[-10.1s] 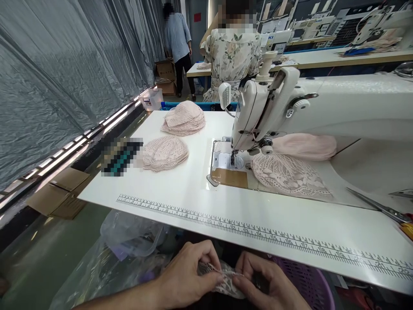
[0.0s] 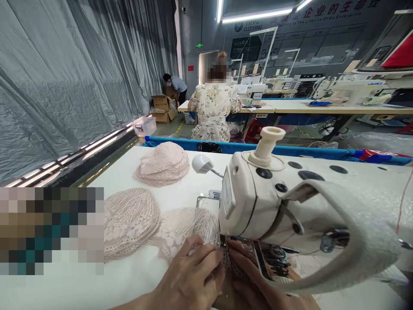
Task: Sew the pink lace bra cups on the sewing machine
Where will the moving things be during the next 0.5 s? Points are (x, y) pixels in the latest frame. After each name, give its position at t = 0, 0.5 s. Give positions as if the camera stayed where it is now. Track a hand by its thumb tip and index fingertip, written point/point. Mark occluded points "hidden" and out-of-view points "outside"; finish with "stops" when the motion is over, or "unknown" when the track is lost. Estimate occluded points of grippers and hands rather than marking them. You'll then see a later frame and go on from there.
left hand: (224, 268)/(223, 271) (228, 279)/(226, 269)

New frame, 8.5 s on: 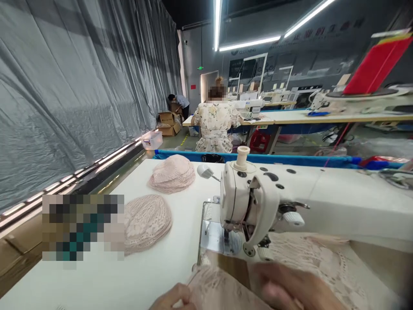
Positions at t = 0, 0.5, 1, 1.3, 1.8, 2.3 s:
pink lace bra cup: (236, 287) outside outside outside (223, 294) (230, 275)

